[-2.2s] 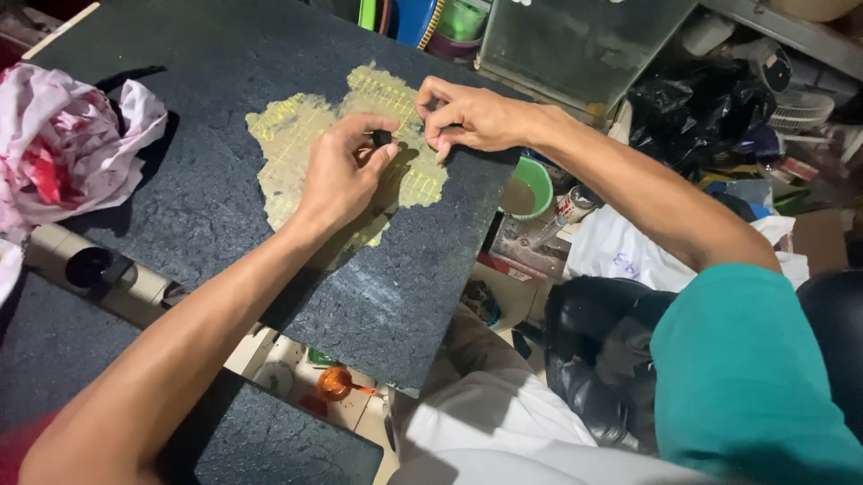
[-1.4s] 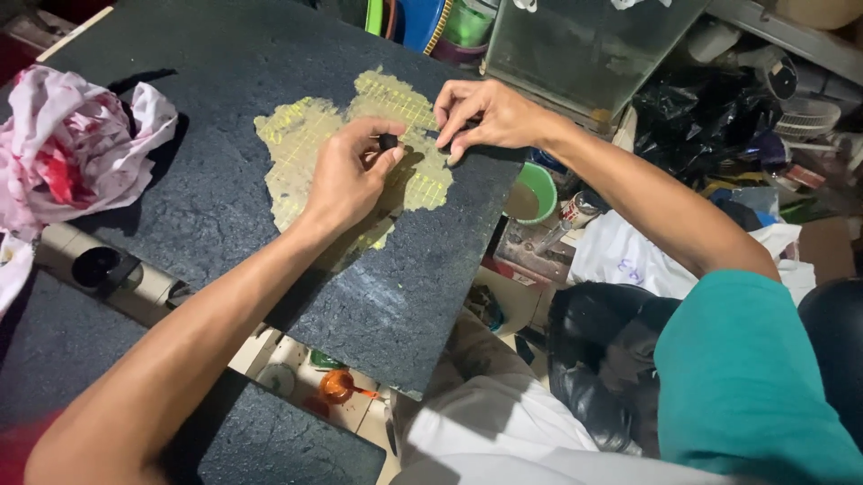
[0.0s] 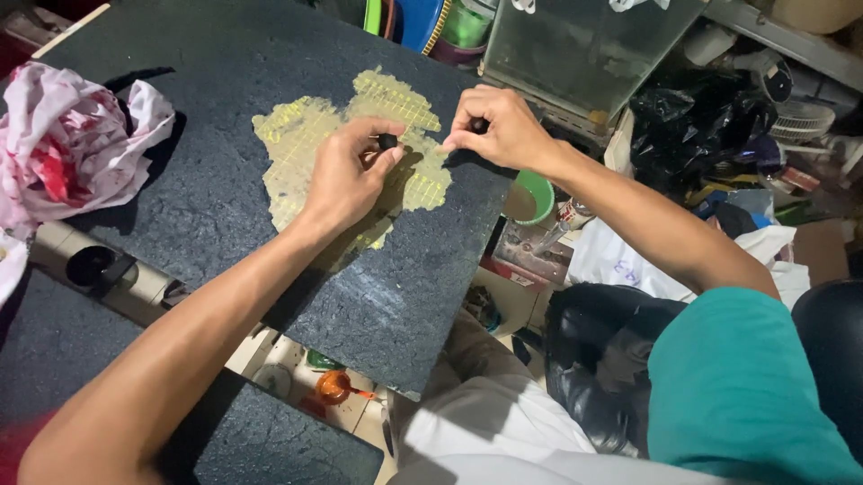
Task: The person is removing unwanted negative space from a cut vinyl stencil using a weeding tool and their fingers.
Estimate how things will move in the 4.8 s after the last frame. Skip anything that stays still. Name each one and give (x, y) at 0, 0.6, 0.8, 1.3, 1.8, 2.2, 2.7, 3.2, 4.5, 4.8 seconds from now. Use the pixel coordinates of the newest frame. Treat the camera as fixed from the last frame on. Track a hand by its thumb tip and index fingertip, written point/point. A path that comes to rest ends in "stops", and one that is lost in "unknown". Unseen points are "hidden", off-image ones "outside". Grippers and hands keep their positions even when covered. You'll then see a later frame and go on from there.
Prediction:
small black wad of peeled vinyl: (387, 141) (387, 140) (391, 141) (410, 106) (386, 105) (384, 108) (386, 108) (395, 112) (411, 113) (413, 112)
left hand: (401, 153)/(405, 128) (396, 146)/(401, 124) (404, 148)/(408, 126) (405, 115)/(425, 104) (396, 112)/(400, 103) (390, 115)/(397, 101) (394, 116)/(401, 99) (398, 120)/(413, 104) (422, 123)/(429, 96) (427, 120)/(428, 88)
right hand: (439, 144)/(457, 144) (436, 139)/(453, 144) (434, 138)/(454, 142) (441, 138)/(446, 138) (439, 134)/(458, 145) (443, 106)/(464, 140) (444, 121)/(456, 137) (444, 125)/(448, 117) (417, 112)/(425, 106) (419, 108)/(425, 100)

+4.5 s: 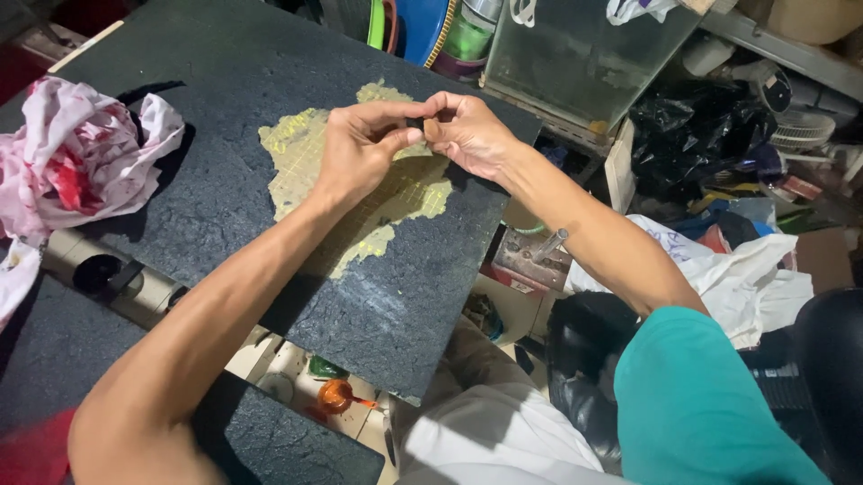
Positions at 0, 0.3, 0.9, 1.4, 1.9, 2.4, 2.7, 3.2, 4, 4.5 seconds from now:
small black wad of peeled vinyl: (414, 124) (416, 123) (411, 124) (412, 121) (412, 118) (407, 112) (406, 109) (383, 104) (390, 110) (387, 110)
left hand: (425, 133)/(432, 107) (429, 130)/(430, 99) (425, 136)/(422, 89) (416, 127)/(425, 89) (410, 117)/(404, 96) (404, 110)/(410, 97) (400, 103)/(414, 93) (374, 95)/(397, 93) (388, 111)/(401, 94) (392, 109)/(403, 98)
right hand: (420, 123)/(427, 117) (422, 119)/(427, 111) (417, 119)/(429, 101) (430, 107)/(429, 103) (424, 107)/(430, 115) (429, 107)/(413, 101) (420, 125)/(411, 96) (451, 130)/(447, 132) (442, 138)/(455, 152) (429, 154)/(444, 158)

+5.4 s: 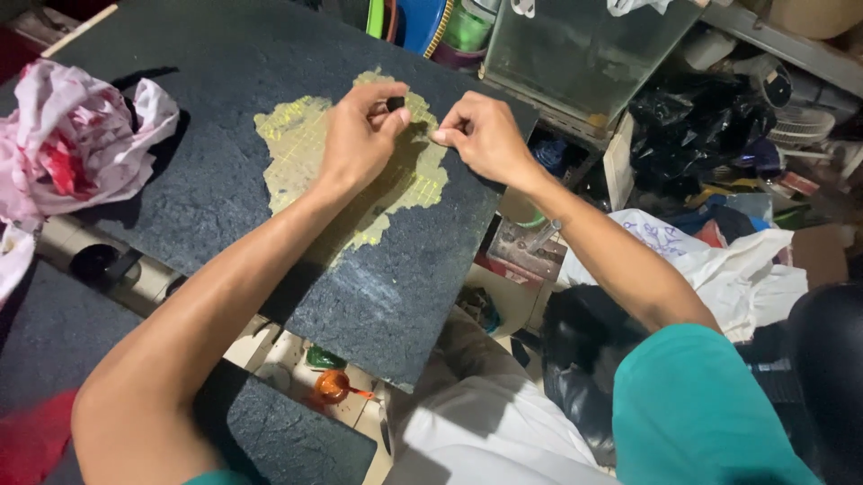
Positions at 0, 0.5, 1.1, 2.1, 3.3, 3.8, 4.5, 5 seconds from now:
small black wad of peeled vinyl: (395, 104) (425, 126) hidden hidden hidden (432, 119) (403, 85) (402, 84)
left hand: (405, 114)/(407, 90) (421, 142)/(435, 116) (432, 147)/(451, 136) (447, 137)/(455, 131) (442, 133)/(440, 124) (431, 140)/(433, 111) (406, 92)/(412, 77) (404, 88)/(410, 75)
right hand: (432, 134)/(444, 139) (444, 118)/(449, 127) (461, 94)/(457, 123) (500, 77)/(473, 96) (503, 77)/(475, 97) (497, 78)/(474, 97) (439, 128)/(450, 140) (434, 118)/(444, 129)

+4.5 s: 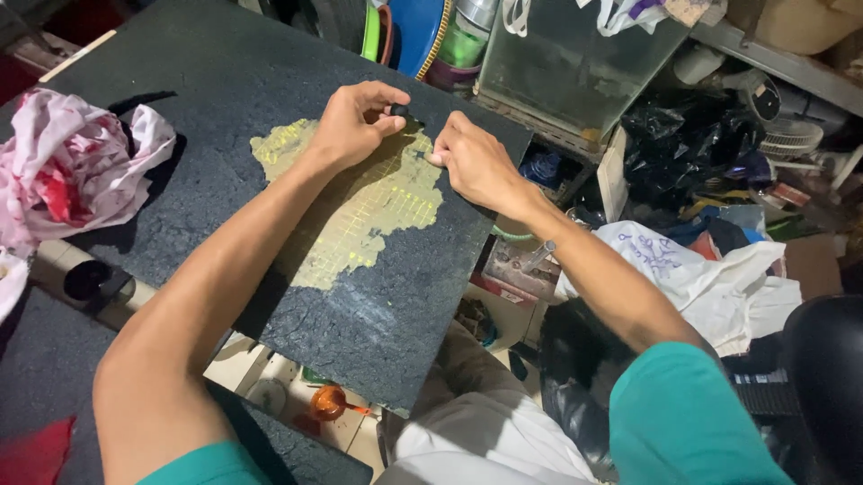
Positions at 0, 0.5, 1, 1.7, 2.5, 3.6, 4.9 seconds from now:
left hand: (403, 117)/(409, 103) (401, 114)/(407, 101) (401, 115)/(406, 101) (406, 116)/(411, 105) (425, 123)/(417, 105) (396, 87)/(407, 88) (396, 94)/(408, 90)
right hand: (436, 152)/(446, 164) (430, 142)/(440, 153) (426, 159)/(433, 159) (436, 139)/(446, 154) (436, 138)/(409, 102) (432, 140)/(445, 151) (428, 132)/(427, 138)

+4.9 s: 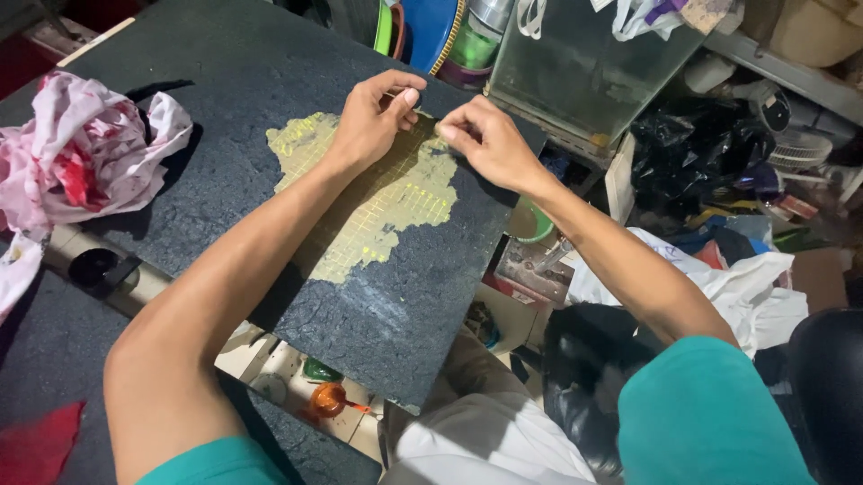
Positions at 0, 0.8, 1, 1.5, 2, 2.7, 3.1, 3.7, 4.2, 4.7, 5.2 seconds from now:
right hand: (444, 130)/(442, 136) (450, 142)/(453, 148) (474, 151)/(457, 154) (450, 141)/(442, 145) (474, 151)/(461, 154) (445, 137)/(450, 146) (455, 137)/(448, 147) (441, 139)/(445, 144) (472, 153)/(454, 151) (458, 145)/(441, 147) (442, 144)/(436, 148)

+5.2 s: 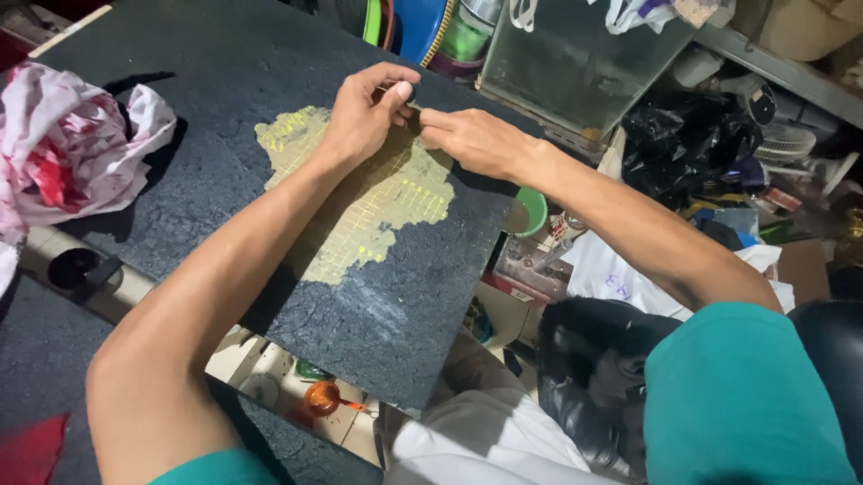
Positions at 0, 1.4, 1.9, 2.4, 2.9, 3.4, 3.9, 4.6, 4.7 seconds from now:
small black wad of peeled vinyl: (409, 93) (409, 94) (409, 93) (410, 92) (415, 97) (441, 125) (438, 131) (444, 132) (447, 132)
left hand: (405, 83)/(419, 81) (407, 84)/(421, 83) (406, 85)/(420, 80) (409, 83)/(421, 80) (414, 96)/(427, 83) (430, 116)/(449, 110) (434, 140)/(453, 120) (440, 144)/(462, 119) (438, 136)/(461, 106)
right hand: (438, 139)/(432, 143) (430, 133)/(449, 138) (431, 133)/(449, 143) (431, 141)/(443, 145) (438, 135)/(450, 145) (442, 139)/(449, 142) (451, 135)/(454, 147) (461, 133)/(461, 125) (458, 144)/(453, 116)

